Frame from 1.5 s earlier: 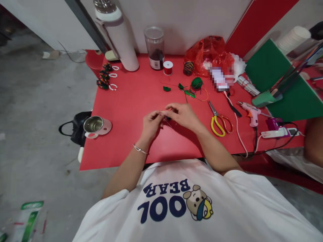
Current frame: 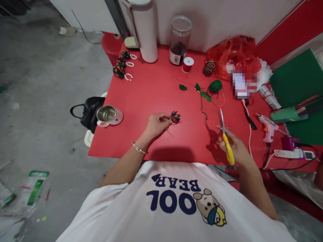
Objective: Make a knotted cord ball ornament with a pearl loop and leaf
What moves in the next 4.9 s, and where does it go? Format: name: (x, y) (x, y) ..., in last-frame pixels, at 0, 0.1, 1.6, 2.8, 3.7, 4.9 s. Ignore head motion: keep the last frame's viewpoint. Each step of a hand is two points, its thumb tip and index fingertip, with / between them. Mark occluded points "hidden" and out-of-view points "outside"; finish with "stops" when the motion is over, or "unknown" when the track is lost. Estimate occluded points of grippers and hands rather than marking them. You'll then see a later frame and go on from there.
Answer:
multicolored knotted cord ball: (176, 117) (176, 118) (175, 117) (178, 115) (179, 117) (183, 123)
scissors with yellow and red handles: (225, 136) (214, 139) (187, 132) (188, 131) (189, 132) (227, 126)
red cord offcuts with pale tips: hidden hidden (166, 133) (169, 131) (169, 131) (170, 127)
left hand: (172, 122)/(171, 120) (173, 122)/(172, 120) (171, 122)/(172, 126) (175, 122)/(173, 124) (176, 123)/(174, 126) (166, 127)/(169, 123)
right hand: (216, 140)/(215, 129) (212, 141)/(200, 134) (183, 128)/(177, 135) (189, 125)/(178, 135) (188, 128)/(178, 136) (224, 128)/(225, 123)

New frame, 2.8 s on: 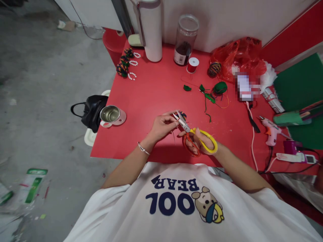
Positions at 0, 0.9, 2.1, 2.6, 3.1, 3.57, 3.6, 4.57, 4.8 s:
multicolored knotted cord ball: (182, 116) (184, 118) (187, 125) (190, 123) (204, 108) (190, 100) (191, 101) (191, 101) (189, 98)
scissors with yellow and red handles: (193, 133) (194, 134) (230, 128) stops
red cord offcuts with pale tips: (173, 133) (174, 133) (173, 128) (175, 129) (177, 89) (174, 84) stops
left hand: (180, 124)/(178, 126) (180, 124)/(179, 127) (170, 129)/(173, 125) (172, 126)/(171, 128) (176, 90)/(176, 91) (188, 97)/(183, 95) (189, 99)/(184, 96) (188, 96)/(188, 99) (189, 98)/(186, 95)
right hand: (195, 127)/(182, 137) (194, 131)/(182, 138) (228, 130)/(230, 126) (188, 124)/(185, 117) (199, 109)/(202, 98) (184, 102)/(189, 88) (185, 102)/(190, 88) (189, 105)/(190, 92) (193, 104)/(194, 90)

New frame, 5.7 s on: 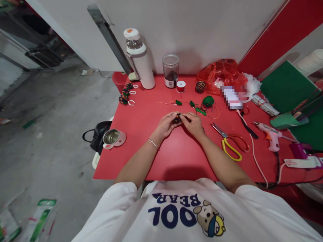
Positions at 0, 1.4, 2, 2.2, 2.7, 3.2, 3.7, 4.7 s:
multicolored knotted cord ball: (177, 119) (178, 121) (178, 119) (176, 118) (173, 117) (176, 117) (176, 116) (181, 113)
left hand: (178, 114)/(178, 113) (185, 124)/(186, 118) (182, 125)/(184, 114) (176, 119)/(179, 111) (171, 114)/(175, 109) (175, 114)/(178, 112) (174, 113)/(179, 110) (177, 112)/(184, 109)
right hand: (180, 116)/(178, 117) (181, 120)/(179, 121) (183, 115)/(181, 117) (185, 114)/(183, 113) (175, 123)/(175, 116) (179, 119)/(177, 113) stops

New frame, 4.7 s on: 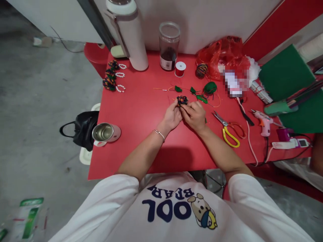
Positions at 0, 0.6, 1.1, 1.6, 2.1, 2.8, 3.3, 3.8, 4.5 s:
left hand: (177, 100)/(185, 96) (184, 103)/(185, 102) (185, 101)/(181, 99) (182, 105)/(184, 97) (182, 99)/(179, 99) (181, 98)/(180, 99) (182, 97)/(180, 102) (180, 97)/(179, 99) (181, 98)/(180, 99)
right hand: (182, 108)/(180, 106) (186, 104)/(185, 104) (181, 110)/(179, 110) (185, 104)/(183, 106) (191, 99)/(187, 105) (187, 103)/(186, 102) (187, 107)/(184, 106) (185, 107)/(184, 101) (187, 105)/(185, 102)

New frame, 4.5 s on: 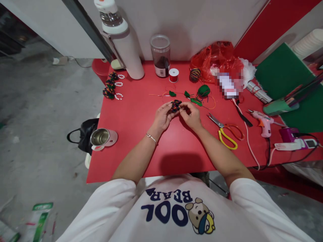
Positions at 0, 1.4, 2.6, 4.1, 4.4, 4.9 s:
multicolored knotted cord ball: (176, 106) (177, 106) (175, 108) (174, 116) stops
short green cord scrap: hidden hidden hidden hidden (195, 110) (201, 119)
left hand: (173, 103)/(173, 103) (173, 105)/(174, 102) (174, 104)/(172, 102) (170, 106)/(170, 105) (172, 111)/(172, 109) (174, 124)/(173, 113)
right hand: (180, 109)/(179, 106) (183, 105)/(182, 103) (180, 108)/(181, 104) (182, 109)/(179, 108) (191, 99)/(189, 98) (199, 105)/(197, 105)

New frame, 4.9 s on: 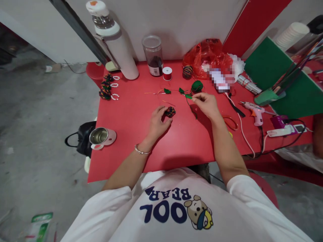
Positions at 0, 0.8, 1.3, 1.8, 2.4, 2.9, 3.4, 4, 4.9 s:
right hand: (193, 100)/(191, 100) (177, 129)/(182, 115) (177, 111)/(175, 109) (175, 114)/(171, 106) (175, 114)/(171, 105) (174, 114)/(169, 106) (173, 115)/(168, 107) (176, 114)/(172, 113) (175, 118)/(172, 115)

